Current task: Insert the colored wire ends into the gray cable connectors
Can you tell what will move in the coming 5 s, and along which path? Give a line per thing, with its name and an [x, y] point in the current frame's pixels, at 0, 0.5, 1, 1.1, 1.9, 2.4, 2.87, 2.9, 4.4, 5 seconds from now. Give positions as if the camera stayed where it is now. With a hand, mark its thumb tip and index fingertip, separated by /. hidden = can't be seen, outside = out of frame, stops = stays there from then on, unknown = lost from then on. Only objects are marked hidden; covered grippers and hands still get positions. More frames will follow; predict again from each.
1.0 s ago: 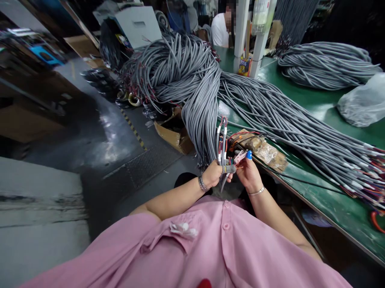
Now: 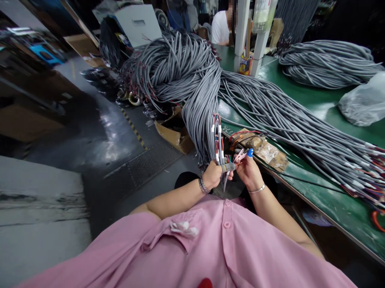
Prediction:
bunch of gray cables with colored wire ends: [219, 154] [219, 155] [218, 154] [219, 154] [214, 154] [216, 154] [213, 157] [213, 158] [175, 162] [222, 164]
left hand: [236, 164]/[232, 167] [234, 168]/[230, 171] [234, 165]/[231, 168] [235, 164]/[232, 167] [231, 163]/[229, 166] [234, 163]/[231, 167] [228, 168]/[230, 168] [227, 168]/[230, 168] [187, 171]/[195, 174] [230, 182]/[230, 181]
right hand: [249, 150]/[239, 157] [254, 151]/[242, 156] [248, 152]/[241, 156] [248, 152]/[241, 156] [250, 152]/[241, 155] [250, 151]/[242, 154] [252, 158]/[245, 161] [251, 159]/[245, 162] [238, 179]/[237, 176] [231, 175]/[232, 175]

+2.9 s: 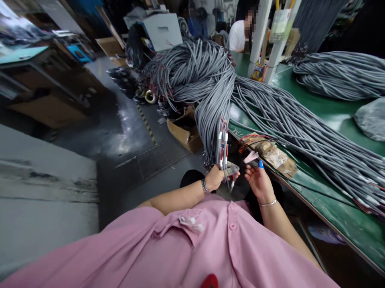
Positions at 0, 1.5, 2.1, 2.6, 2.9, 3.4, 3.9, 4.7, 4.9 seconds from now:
bunch of gray cables with colored wire ends: [223, 158] [187, 158] [231, 164] [233, 166] [221, 159] [218, 159] [219, 158] [223, 161] [225, 163]
left hand: [236, 169]/[238, 169] [199, 168]/[204, 171] [238, 182]/[237, 182] [236, 182]/[232, 182] [231, 171]/[230, 177] [233, 169]/[230, 176] [233, 169]/[232, 174] [233, 175]/[229, 178] [234, 178]/[228, 182]
right hand: [259, 163]/[252, 165] [246, 180]/[244, 178] [239, 176]/[240, 176] [235, 174]/[237, 175] [236, 172]/[238, 175] [237, 171]/[236, 171] [239, 169]/[238, 171] [244, 170]/[241, 167] [237, 175]/[237, 167]

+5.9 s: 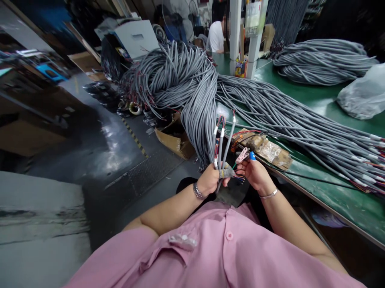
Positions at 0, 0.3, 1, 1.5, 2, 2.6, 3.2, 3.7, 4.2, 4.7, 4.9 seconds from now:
right hand: [251, 154]/[240, 159] [242, 165]/[236, 167] [251, 159]/[242, 164] [252, 152]/[242, 156] [255, 151]/[242, 155] [250, 150]/[242, 155] stops

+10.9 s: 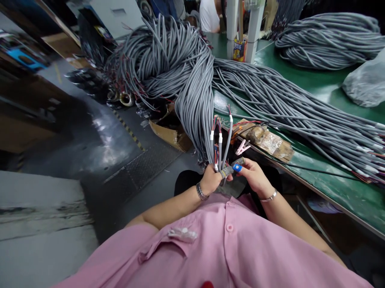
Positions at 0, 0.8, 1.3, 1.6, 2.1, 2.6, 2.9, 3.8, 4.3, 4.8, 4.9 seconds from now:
bunch of gray cables with colored wire ends: [219, 157] [212, 155] [214, 150] [217, 147] [217, 149] [216, 149] [216, 148] [213, 152] [215, 151] [211, 152] [211, 152]
left hand: [232, 169]/[231, 175] [228, 164]/[228, 170] [231, 161]/[229, 166] [234, 158]/[233, 164] [234, 161]/[230, 169] [233, 158]/[232, 165] [234, 159]/[232, 165] [232, 161]/[231, 167] [234, 158]/[231, 165] [230, 159]/[229, 165] [230, 158]/[229, 163]
right hand: [236, 167]/[235, 168] [233, 165]/[234, 167] [253, 145]/[242, 150] [254, 143]/[242, 149] [256, 143]/[242, 148] [249, 145]/[243, 150] stops

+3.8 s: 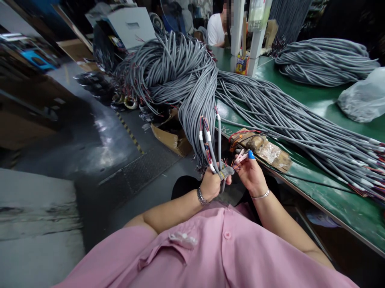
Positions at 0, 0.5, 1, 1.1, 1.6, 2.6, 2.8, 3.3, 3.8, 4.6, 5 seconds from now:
bunch of gray cables with colored wire ends: [213, 158] [216, 158] [211, 159] [211, 159] [215, 157] [223, 166] [223, 167] [215, 157] [217, 157] [216, 161] [217, 157]
left hand: [232, 168]/[230, 174] [233, 166]/[230, 172] [230, 167]/[228, 172] [230, 165]/[229, 171] [231, 164]/[229, 170] [234, 183]/[229, 189] [234, 182]/[230, 188] [232, 166]/[230, 172] [233, 166]/[230, 174] [231, 174]/[228, 182] [232, 165]/[230, 174]
right hand: [250, 152]/[243, 154] [249, 152]/[241, 156] [250, 154]/[241, 156] [250, 153]/[241, 156] [247, 152]/[243, 155] [232, 175]/[233, 177] [236, 173]/[235, 176] [251, 154]/[241, 159] [253, 152]/[241, 157] [239, 165]/[239, 168] [248, 152]/[241, 157]

